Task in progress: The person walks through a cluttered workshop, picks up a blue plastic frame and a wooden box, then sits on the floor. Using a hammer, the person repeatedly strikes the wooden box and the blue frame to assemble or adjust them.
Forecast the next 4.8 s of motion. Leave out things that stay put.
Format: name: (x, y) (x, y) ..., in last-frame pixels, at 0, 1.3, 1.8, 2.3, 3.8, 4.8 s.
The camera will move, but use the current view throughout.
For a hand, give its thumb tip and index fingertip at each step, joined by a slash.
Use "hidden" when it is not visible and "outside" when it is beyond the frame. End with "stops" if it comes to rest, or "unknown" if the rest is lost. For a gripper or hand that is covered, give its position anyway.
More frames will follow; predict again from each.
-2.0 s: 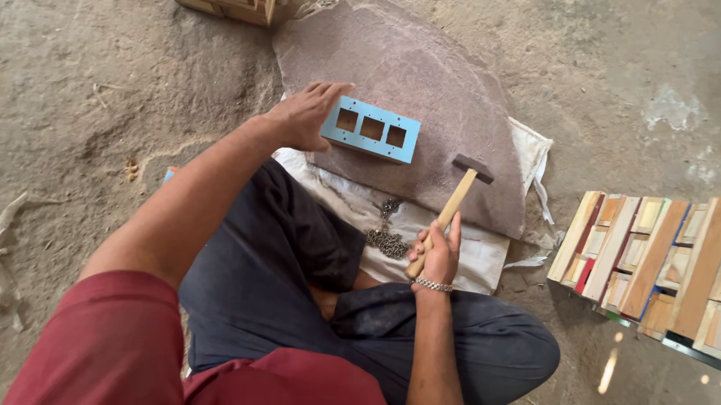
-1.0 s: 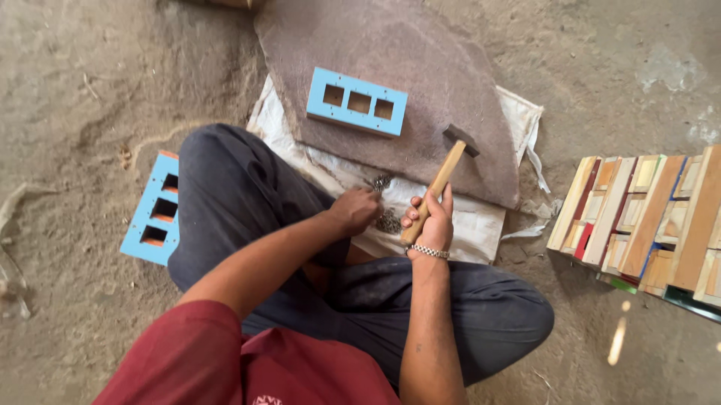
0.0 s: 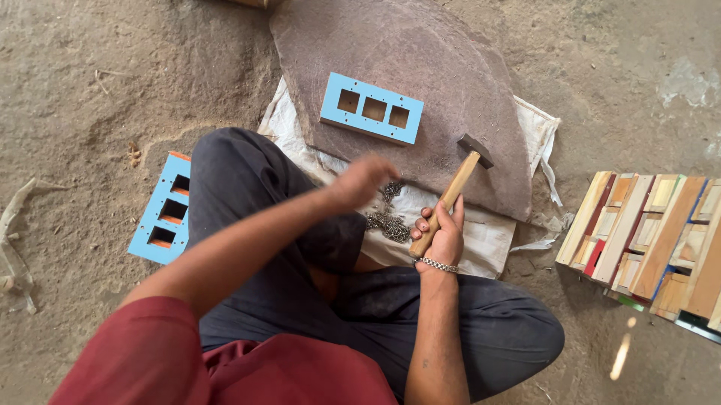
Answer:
wooden-handled hammer: (455, 187) (414, 162) (402, 150) (390, 128) (437, 102) (425, 182)
left hand: (395, 179)/(400, 178) (361, 88)/(367, 84) (363, 87)/(370, 84) (361, 90)/(356, 56) (346, 82)/(343, 63) (393, 124)/(389, 75)
right hand: (442, 203)/(452, 188) (397, 219)/(422, 191) (388, 207)/(410, 175) (381, 182)/(399, 148) (400, 180)/(427, 153) (403, 231)/(429, 202)

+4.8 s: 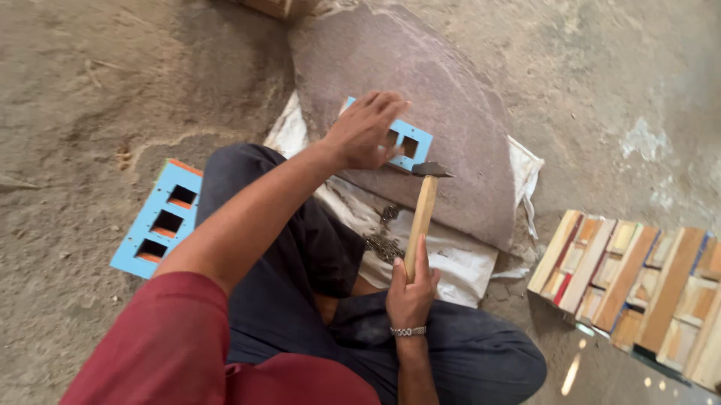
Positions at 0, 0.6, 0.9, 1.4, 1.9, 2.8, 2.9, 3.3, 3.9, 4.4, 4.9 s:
wooden-handled hammer: (424, 210) (424, 175) (451, 204) (439, 223) (436, 219) (429, 212) (428, 214) (432, 219) (428, 221) stops
left hand: (397, 150)/(400, 103) (376, 175)/(387, 111) (387, 159)/(375, 95) (365, 147)/(398, 108) (364, 151)/(388, 109) (380, 234)/(379, 231) (380, 220)/(381, 219) (394, 133)/(396, 130) (399, 138)/(403, 135) (396, 139)/(405, 135) (402, 137)/(394, 139)
right hand: (398, 256)/(427, 230) (404, 221)/(426, 195) (421, 249)/(450, 225) (421, 240)/(442, 226) (416, 238)/(438, 222) (411, 234)/(431, 216) (412, 235)/(432, 217) (417, 236)/(434, 221) (419, 233)/(427, 217) (412, 237)/(428, 219) (410, 237)/(428, 222)

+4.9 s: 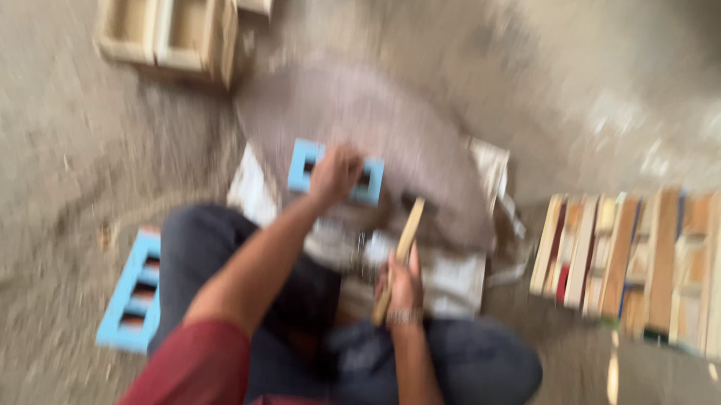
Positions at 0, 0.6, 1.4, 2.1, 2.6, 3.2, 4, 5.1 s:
wooden-handled hammer: (407, 239) (395, 210) (399, 213) (387, 211) (381, 197) (380, 196) (404, 198) (416, 241)
left hand: (363, 162)/(357, 166) (362, 157)/(365, 154) (355, 163)/(357, 148) (357, 163)/(359, 143) (361, 162)/(359, 134) (361, 164)/(359, 131) (349, 152)/(351, 128) (377, 245)/(385, 233)
right hand: (392, 257)/(410, 239) (377, 226)/(400, 206) (380, 249)/(408, 223) (371, 250)/(398, 221) (373, 243)/(391, 208) (375, 242)/(395, 209) (379, 226)/(400, 191) (400, 252)/(424, 235)

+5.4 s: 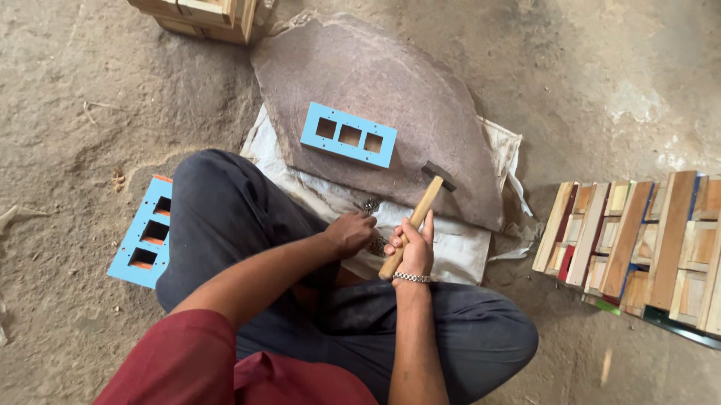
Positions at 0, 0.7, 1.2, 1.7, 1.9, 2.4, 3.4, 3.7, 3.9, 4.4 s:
wooden-handled hammer: (420, 213) (421, 212) (425, 213) (402, 193) (385, 172) (366, 151) (378, 139) (583, 217) (355, 148) (379, 153)
left hand: (368, 242)/(370, 239) (332, 122)/(340, 123) (335, 113)/(339, 112) (341, 116)/(345, 115) (341, 115)/(348, 114) (342, 117)/(335, 85) (334, 112)/(328, 76) (331, 109)/(324, 82) stops
right hand: (406, 222)/(429, 208) (406, 222)/(428, 208) (408, 227)/(433, 213) (382, 235)/(411, 206) (366, 221)/(389, 187) (359, 197)/(374, 160) (369, 187)/(390, 151) (456, 193)/(501, 176) (356, 182)/(365, 163) (362, 197)/(382, 164)

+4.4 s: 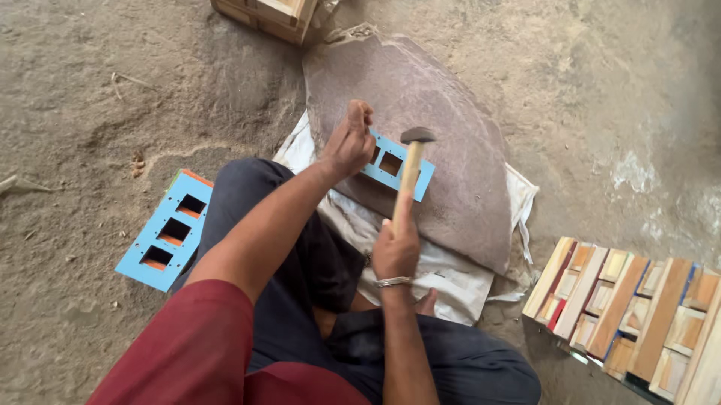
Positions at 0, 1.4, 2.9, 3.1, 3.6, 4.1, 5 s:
wooden-handled hammer: (408, 182) (483, 265) (417, 240) (408, 248) (405, 251) (419, 241) (416, 224)
wooden box with nailed blue faceplate: (389, 164) (450, 267) (550, 364) (550, 364) (550, 364) (550, 364) hidden
open wooden box: hidden hidden outside outside outside (372, 172) (381, 156)
left hand: (366, 130)/(368, 107) (375, 248)/(396, 211) (377, 104)/(380, 83) (354, 20)/(362, 8) outside (333, 177)/(336, 176) (355, 154)/(379, 120)
right hand: (384, 222)/(410, 194) (437, 261)/(485, 263) (367, 264)/(406, 263) (369, 265)/(392, 269) (365, 263)/(377, 265) (390, 252)/(392, 255) (391, 244)/(395, 246)

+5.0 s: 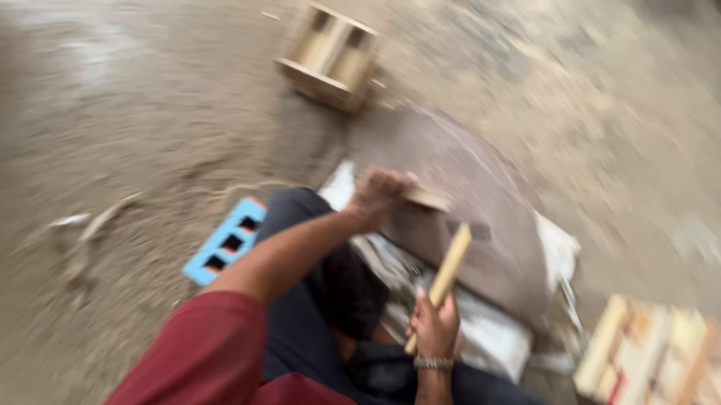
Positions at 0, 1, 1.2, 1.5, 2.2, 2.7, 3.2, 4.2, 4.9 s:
wooden-handled hammer: (447, 271) (455, 269) (447, 262) (446, 244) (449, 258) (451, 271) (457, 274) (490, 239) (446, 216)
open wooden box: (411, 201) (409, 188) (431, 196) (442, 218) (434, 212) (415, 207) stops
blue three-hole faceplate: (229, 243) (229, 243) (229, 243) (229, 243) (229, 243) (229, 246) (232, 242) (419, 212) (408, 208)
left hand: (391, 203)/(413, 173) (372, 187)/(377, 162) (394, 197)/(394, 182) (415, 223)/(410, 211) (415, 213)/(410, 206) (244, 241)/(224, 213) (239, 272)/(224, 244) (393, 219)/(382, 178) (372, 224)/(384, 168)
right hand: (420, 288)/(425, 292) (428, 286)/(447, 286) (426, 280)/(445, 278) (434, 304)/(446, 296) (441, 286)/(442, 293) (442, 271)/(440, 277) (437, 278)/(441, 284) (438, 256)/(482, 250) (427, 248)/(462, 204)

